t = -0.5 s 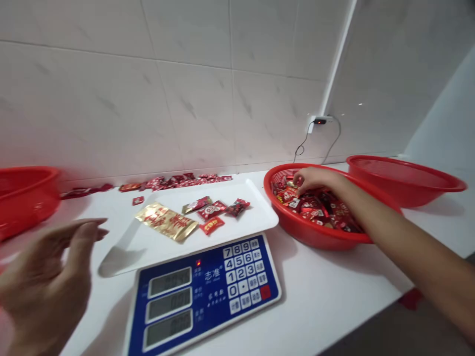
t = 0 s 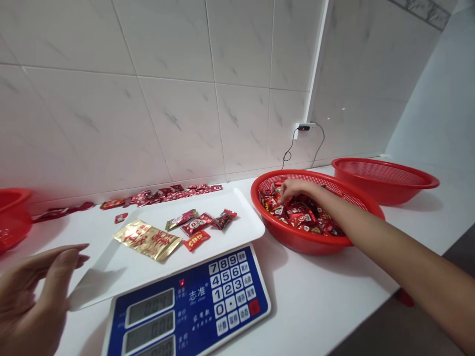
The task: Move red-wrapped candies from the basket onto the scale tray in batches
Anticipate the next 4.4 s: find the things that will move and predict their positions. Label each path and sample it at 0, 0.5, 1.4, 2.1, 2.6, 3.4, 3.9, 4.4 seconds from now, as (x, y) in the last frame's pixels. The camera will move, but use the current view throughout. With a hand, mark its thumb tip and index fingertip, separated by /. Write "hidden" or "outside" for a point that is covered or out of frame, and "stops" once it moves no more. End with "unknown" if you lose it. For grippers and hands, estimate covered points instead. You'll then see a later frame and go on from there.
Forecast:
flat orange-red candy: hidden (235, 202) (233, 236) stops
small red patterned candy: hidden hidden hidden hidden (268, 202) (232, 198) (228, 216) (228, 216)
right hand: (282, 204)/(282, 200) (236, 198)/(231, 195) (246, 204)/(246, 207) (245, 205)/(246, 208) (273, 212)/(267, 206) (238, 200)/(229, 189) (244, 196)/(240, 190) (247, 197)/(244, 189)

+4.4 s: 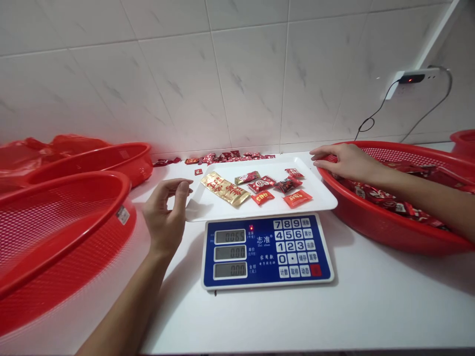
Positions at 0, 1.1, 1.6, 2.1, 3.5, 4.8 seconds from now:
gold snack packet: (226, 189) (238, 172) (264, 174) hidden hidden hidden
dark red and black candy: (287, 185) (284, 184) (296, 183) (278, 180) hidden hidden
handful of red candies: hidden hidden hidden hidden (371, 136) (324, 151)
left hand: (185, 185)/(188, 183) (278, 200)/(270, 159) (308, 194)/(302, 164) (289, 182)/(291, 180) (255, 181)/(247, 171) (279, 157)/(265, 150)
right hand: (314, 162)/(309, 155) (292, 196)/(286, 177) (305, 167)/(291, 160) (336, 190)/(329, 174) (362, 152)/(358, 145) (320, 161)/(318, 147)

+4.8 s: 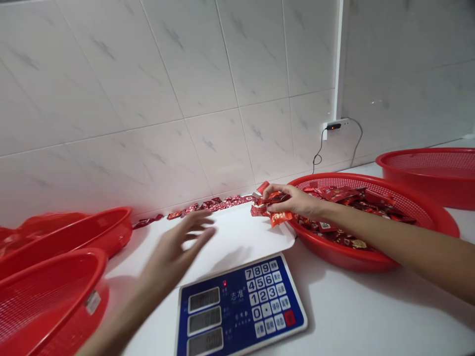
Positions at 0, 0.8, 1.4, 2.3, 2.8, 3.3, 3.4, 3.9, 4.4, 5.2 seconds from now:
handful of red candies: (270, 204) (301, 175) (282, 198) hidden hidden hidden hidden hidden hidden hidden
red candy with round white label: hidden (266, 199) (248, 220) (219, 254) stops
flat orange-red candy: hidden hidden (263, 197) (249, 242) stops
red and black candy: hidden hidden hidden (213, 224) (199, 244) stops
long pink-red candy packet: hidden hidden hidden hidden hidden (271, 188) (268, 196) (243, 224) (253, 229) (253, 229)
bunch of red date snack packets: hidden hidden hidden hidden hidden (290, 172) (284, 183) (276, 195) (275, 199) (274, 202)
orange candy with yellow lettering: hidden hidden hidden hidden hidden (290, 209) (287, 219) (292, 219) stops
left hand: (232, 219)/(227, 211) (267, 199)/(258, 200) (270, 207)/(264, 187) (220, 228)/(222, 224) (203, 231)/(202, 225) (267, 206)/(263, 201) (269, 207)/(268, 209) (237, 214)/(237, 211) (237, 208)/(237, 204) (266, 219)/(258, 213)
right hand: (268, 212)/(266, 200) (292, 189)/(288, 183) (267, 194)/(267, 203) unknown

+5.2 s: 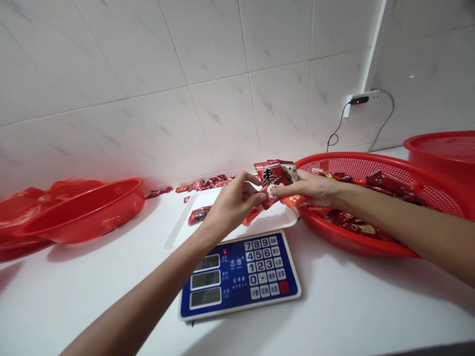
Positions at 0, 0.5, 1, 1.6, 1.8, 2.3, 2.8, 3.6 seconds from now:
flat orange-red candy: (251, 217) (251, 217) (251, 217) (251, 217) (251, 217) (251, 217) (251, 217) (259, 210)
red and black candy: (199, 215) (199, 215) (199, 215) (199, 215) (199, 215) (199, 215) (199, 215) (217, 229)
bunch of red date snack packets: (277, 178) (286, 168) (284, 171) (279, 175) (278, 171) (296, 153) (292, 159) (289, 161)
orange candy with yellow lettering: (295, 200) (296, 189) (294, 193) (294, 195) (293, 191) (242, 204) (242, 204) (245, 209)
left hand: (267, 195)/(260, 189) (217, 177)/(209, 174) (228, 184)/(220, 178) (251, 192)/(248, 186) (276, 194)/(277, 186) (240, 182)/(237, 183) (210, 176)/(214, 185) (263, 221)/(256, 194)
right hand: (271, 202)/(263, 188) (273, 183)/(277, 175) (272, 187)/(272, 178) (271, 191)/(270, 180) (272, 190)/(272, 179) (281, 165)/(284, 163) (278, 172)/(283, 168) (276, 173)/(281, 171)

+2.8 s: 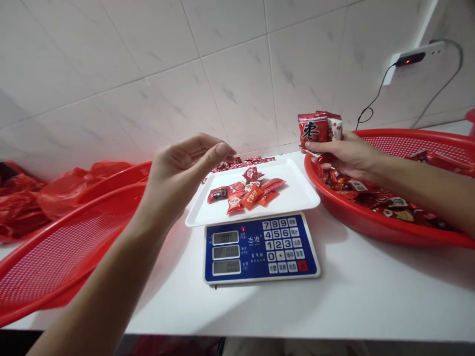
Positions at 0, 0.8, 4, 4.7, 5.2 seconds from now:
flat orange-red candy: (267, 198) (277, 189) hidden hidden hidden
dark red and white candy: (252, 174) (262, 170) hidden hidden hidden
red and black candy: (218, 194) (235, 205) hidden hidden hidden
bunch of red date snack packets: (319, 131) (312, 135) (255, 179) stops
orange candy with yellow lettering: (252, 197) (262, 189) hidden hidden hidden
bunch of maroon candy packets: hidden hidden (336, 171) (278, 124) (339, 116)
red candy with yellow lettering: hidden hidden hidden (256, 154) (240, 208)
left hand: (229, 145)/(234, 156) (281, 200)/(274, 173) (233, 174)/(231, 176) (267, 158)/(265, 155) (188, 155)/(189, 160)
right hand: (301, 147)/(307, 143) (299, 148)/(305, 146) (333, 182)/(337, 175) (254, 138)/(259, 134) (311, 125)/(315, 125)

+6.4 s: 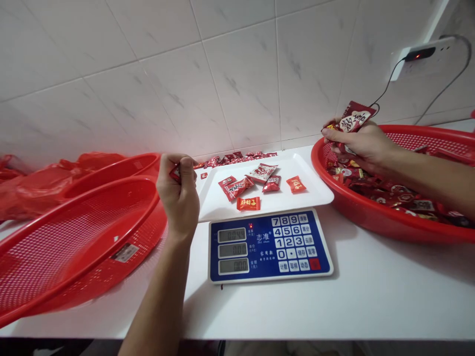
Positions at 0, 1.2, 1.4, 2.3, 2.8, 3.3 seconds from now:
bunch of maroon candy packets: (353, 120) (330, 144) (329, 145) hidden hidden hidden
small red and white candy: (177, 173) (220, 202) (228, 207) stops
small red and gold candy: (331, 126) (300, 161) (289, 159) (270, 181) (259, 193) (259, 193)
left hand: (190, 155)/(194, 167) (303, 147)/(312, 151) (280, 152)/(285, 157) (308, 175)/(326, 181) (252, 154)/(251, 151) (247, 111)/(243, 112)
right hand: (321, 133)/(326, 128) (300, 170)/(306, 164) (297, 162)/(303, 162) (287, 188)/(297, 186) (304, 145)/(303, 146) (305, 148)/(304, 147)

